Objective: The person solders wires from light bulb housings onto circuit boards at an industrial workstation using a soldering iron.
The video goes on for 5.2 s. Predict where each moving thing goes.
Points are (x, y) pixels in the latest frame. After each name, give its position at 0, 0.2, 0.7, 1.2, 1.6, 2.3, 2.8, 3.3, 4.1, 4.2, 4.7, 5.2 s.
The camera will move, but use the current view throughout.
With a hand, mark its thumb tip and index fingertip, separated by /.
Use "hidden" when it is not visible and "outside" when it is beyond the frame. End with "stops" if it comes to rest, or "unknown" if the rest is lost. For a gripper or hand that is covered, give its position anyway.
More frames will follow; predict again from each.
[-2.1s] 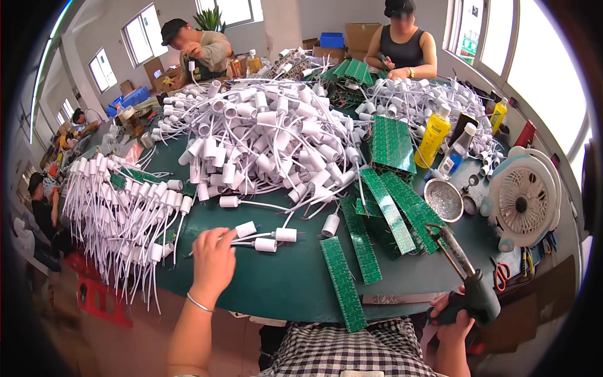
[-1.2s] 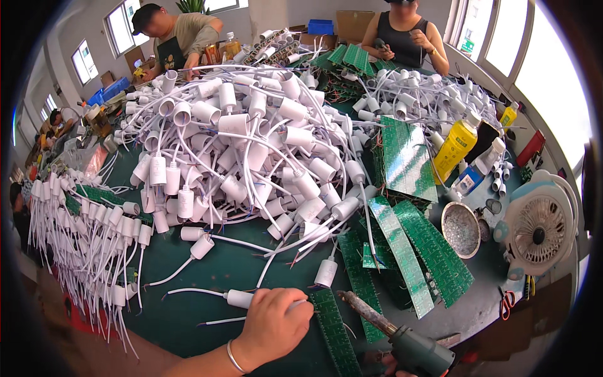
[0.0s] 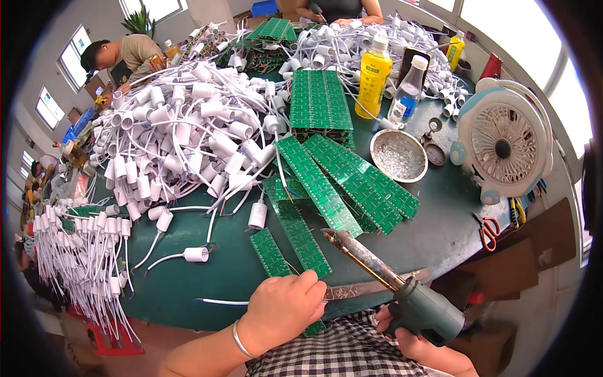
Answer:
green soldering gun: (421, 308) (410, 306) (372, 286) (359, 279) (347, 279) (339, 274) (334, 274) (352, 270) (347, 274) (347, 274) (339, 277) (351, 275)
white bulb housing with wire: (283, 303) (274, 306) (231, 270) (235, 255) stops
left hand: (319, 308)/(320, 292) (310, 309)/(308, 295) (248, 261)/(243, 258) (250, 247)/(249, 245) (251, 245)/(248, 243) stops
right hand: (397, 332)/(390, 304) (387, 329)/(380, 301) (354, 312)/(342, 293) (349, 296)/(343, 288) (343, 299)/(335, 287) (335, 297)/(327, 279) (330, 296)/(325, 277) (344, 294)/(342, 291) (339, 297)/(336, 286) (339, 298)/(335, 285) (334, 298)/(327, 280) (343, 298)/(339, 285)

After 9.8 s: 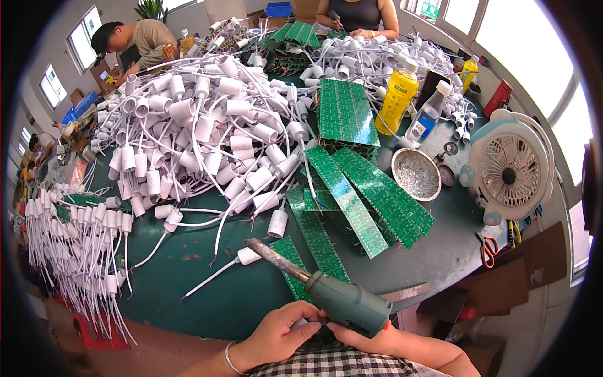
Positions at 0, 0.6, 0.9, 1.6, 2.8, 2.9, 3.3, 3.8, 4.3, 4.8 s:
green soldering gun: (345, 303) (337, 301) (348, 295) (404, 288) (367, 301) (366, 301) (382, 297) (383, 299) (375, 302) (366, 303)
white bulb housing with wire: (301, 326) (304, 326) (301, 323) (256, 271) (260, 276) (259, 276) (259, 275) (258, 276) (264, 265) (265, 264)
left hand: (317, 326)/(318, 320) (321, 330)/(322, 319) (317, 322)/(319, 312) (266, 267)/(263, 262) (272, 267)/(269, 264) (271, 267)/(268, 264) (271, 266)/(268, 262) (271, 266)/(269, 263) (274, 270)/(273, 265) (274, 270)/(274, 266)
right hand: (325, 334)/(329, 291) (325, 327)/(327, 297) (328, 320)/(331, 301) (375, 310)/(370, 291) (358, 319)/(356, 307) (356, 318)/(356, 305) (364, 315)/(362, 310) (366, 317)/(362, 312) (361, 319)/(358, 310) (356, 319)/(356, 304)

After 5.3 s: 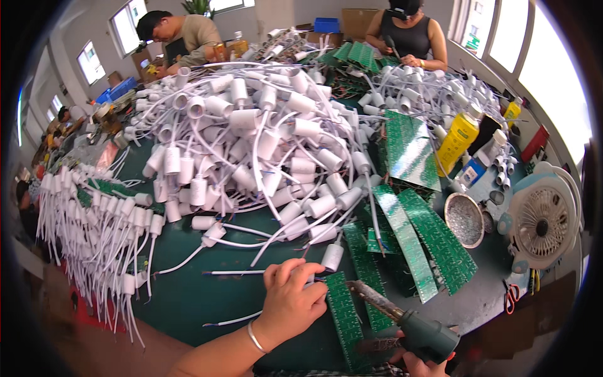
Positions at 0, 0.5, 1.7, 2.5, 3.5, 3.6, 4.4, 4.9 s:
green soldering gun: (426, 336) (436, 330) (416, 343) (400, 349) (422, 340) (422, 340) (361, 298) (361, 296)
green circuit board strip: (347, 320) (347, 320) (347, 320) (347, 320) (347, 320) (347, 320) (353, 337) (353, 333)
white bulb housing with wire: (213, 235) (217, 228) (306, 297) (305, 301) stops
left hand: (318, 299)/(320, 295) (214, 229)/(206, 220) (318, 309)/(318, 306) (319, 306)/(319, 305) (321, 313)/(322, 308) (321, 314)/(323, 309) (321, 311)/(325, 304) (322, 311)/(321, 307)
right hand: (400, 353)/(400, 346) (412, 354)/(410, 339) (401, 358)/(401, 352) (389, 364)/(393, 348) (402, 354)/(398, 356) (402, 354)/(398, 357) (340, 329)/(365, 268) (340, 328)/(356, 272)

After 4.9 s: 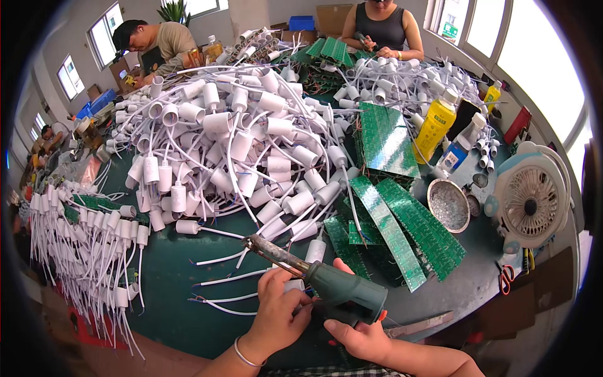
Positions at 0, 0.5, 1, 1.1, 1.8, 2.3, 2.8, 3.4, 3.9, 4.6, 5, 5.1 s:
green soldering gun: (343, 290) (422, 328) (403, 338) (403, 338) (408, 338) (406, 337) (406, 337) (400, 338) (400, 336) (502, 292) (518, 254) (517, 256)
white bulb housing with wire: (290, 303) (291, 302) (292, 300) (293, 300) (292, 301) (292, 299) (291, 297) (288, 297) (288, 296) (279, 295) (299, 293) (295, 297)
left hand: (308, 309)/(306, 304) (308, 307)/(306, 304) (308, 307)/(305, 308) (308, 307)/(306, 307) (305, 307)/(308, 308) (304, 311)/(306, 306) (304, 305)/(306, 301) (303, 306)/(305, 308) (302, 306)/(304, 309) (297, 301)/(297, 307) (308, 300)/(307, 300) (302, 297)/(298, 289)
right hand: (325, 325)/(336, 266) (399, 348)/(394, 336) (392, 354)/(390, 337) (391, 354)/(390, 337) (394, 351)/(393, 339) (392, 351)/(392, 339) (392, 351)/(393, 338) (390, 353)/(387, 335) (388, 352)/(387, 332) (469, 312)/(480, 282) (501, 269)/(507, 253) (503, 274)/(510, 257)

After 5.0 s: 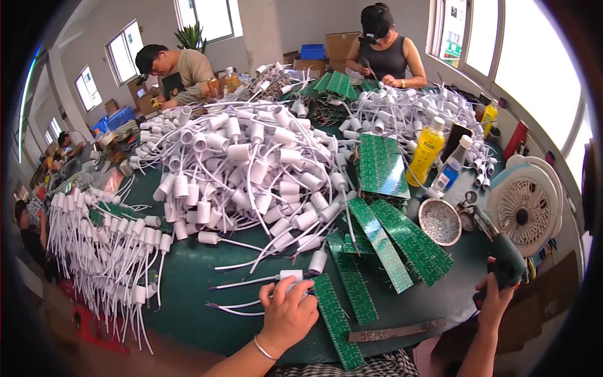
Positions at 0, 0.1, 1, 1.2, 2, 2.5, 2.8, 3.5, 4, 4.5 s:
green soldering gun: (506, 259) (506, 261) (500, 276) (500, 277) (452, 336) (404, 343) (396, 346) (408, 340) (403, 342) (396, 346)
white bulb housing with wire: hidden hidden (252, 244) (256, 252) (289, 331) (291, 319) stops
left hand: (307, 305)/(305, 304) (301, 301)/(297, 293) (209, 267)/(211, 262) (203, 279)/(207, 263) (308, 334)/(306, 322) (306, 319)/(306, 315) stops
right hand: (489, 275)/(495, 260) (491, 279)/(499, 263) (485, 294)/(488, 278) (483, 295)/(487, 279) (423, 347)/(427, 327) (391, 357)/(392, 344) (385, 360)/(387, 344) (390, 356)/(392, 344) (389, 357)/(390, 341) (385, 360)/(387, 345)

